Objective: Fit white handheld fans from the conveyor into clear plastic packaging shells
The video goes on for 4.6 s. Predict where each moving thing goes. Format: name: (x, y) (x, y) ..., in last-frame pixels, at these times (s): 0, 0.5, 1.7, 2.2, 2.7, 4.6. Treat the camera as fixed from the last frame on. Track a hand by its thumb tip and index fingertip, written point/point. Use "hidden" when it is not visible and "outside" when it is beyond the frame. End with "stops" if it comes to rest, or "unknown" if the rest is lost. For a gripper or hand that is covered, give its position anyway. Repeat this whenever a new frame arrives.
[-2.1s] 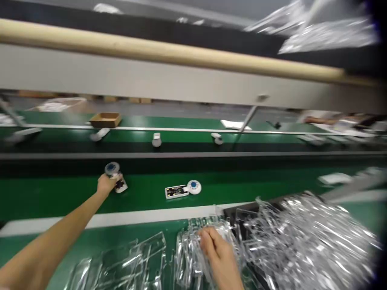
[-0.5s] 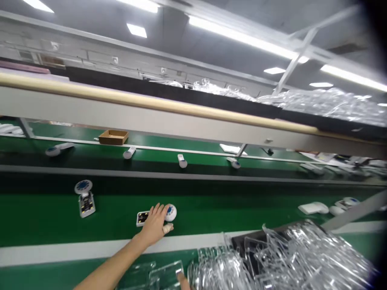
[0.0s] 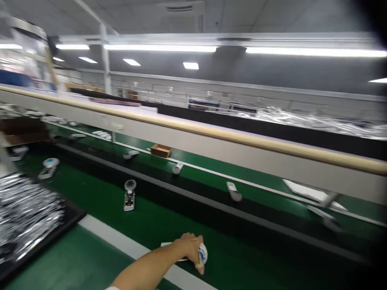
white handheld fan: (190, 252) (159, 269) outside (151, 217) (130, 211) (130, 211)
clear plastic shell: hidden outside outside (155, 232) (133, 219) (133, 219)
left hand: (200, 282)/(205, 246) (169, 224)/(168, 216) outside (155, 216)/(153, 214) outside outside

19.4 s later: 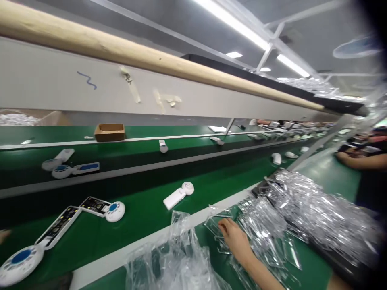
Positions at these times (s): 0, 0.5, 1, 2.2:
white handheld fan: (41, 244) (22, 249) outside hidden

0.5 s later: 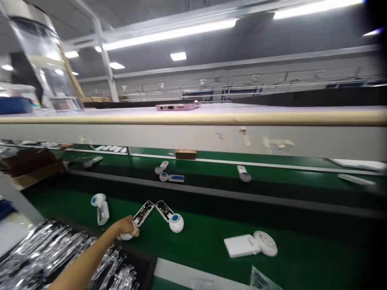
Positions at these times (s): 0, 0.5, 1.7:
white handheld fan: (137, 220) (129, 233) outside
left hand: (138, 228)/(136, 224) (136, 218)/(133, 200) outside

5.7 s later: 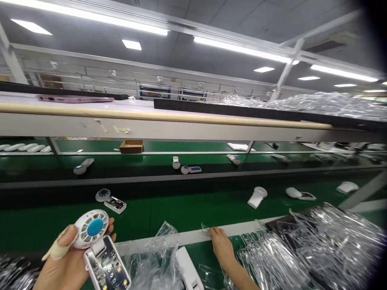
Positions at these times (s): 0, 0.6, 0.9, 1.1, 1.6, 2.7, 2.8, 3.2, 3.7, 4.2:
white handheld fan: hidden (115, 253) (118, 253) (124, 255) (149, 258) (122, 208) stops
white handheld fan: (190, 272) (190, 272) (190, 272) (190, 272) (190, 272) outside (191, 288) (165, 257) (175, 260) (172, 244)
clear plastic shell: (209, 231) (103, 280) (103, 285) (127, 285) (182, 264) (124, 222) stops
clear plastic shell: hidden hidden hidden hidden hidden outside outside (217, 265) (194, 248) (181, 260)
right hand: (216, 236)/(208, 233) (120, 272)/(132, 240) (127, 281)/(141, 238) (137, 281)/(147, 239) (187, 234)/(176, 251) outside outside (239, 281)/(217, 250) (206, 252)/(197, 241) (178, 257)/(182, 227)

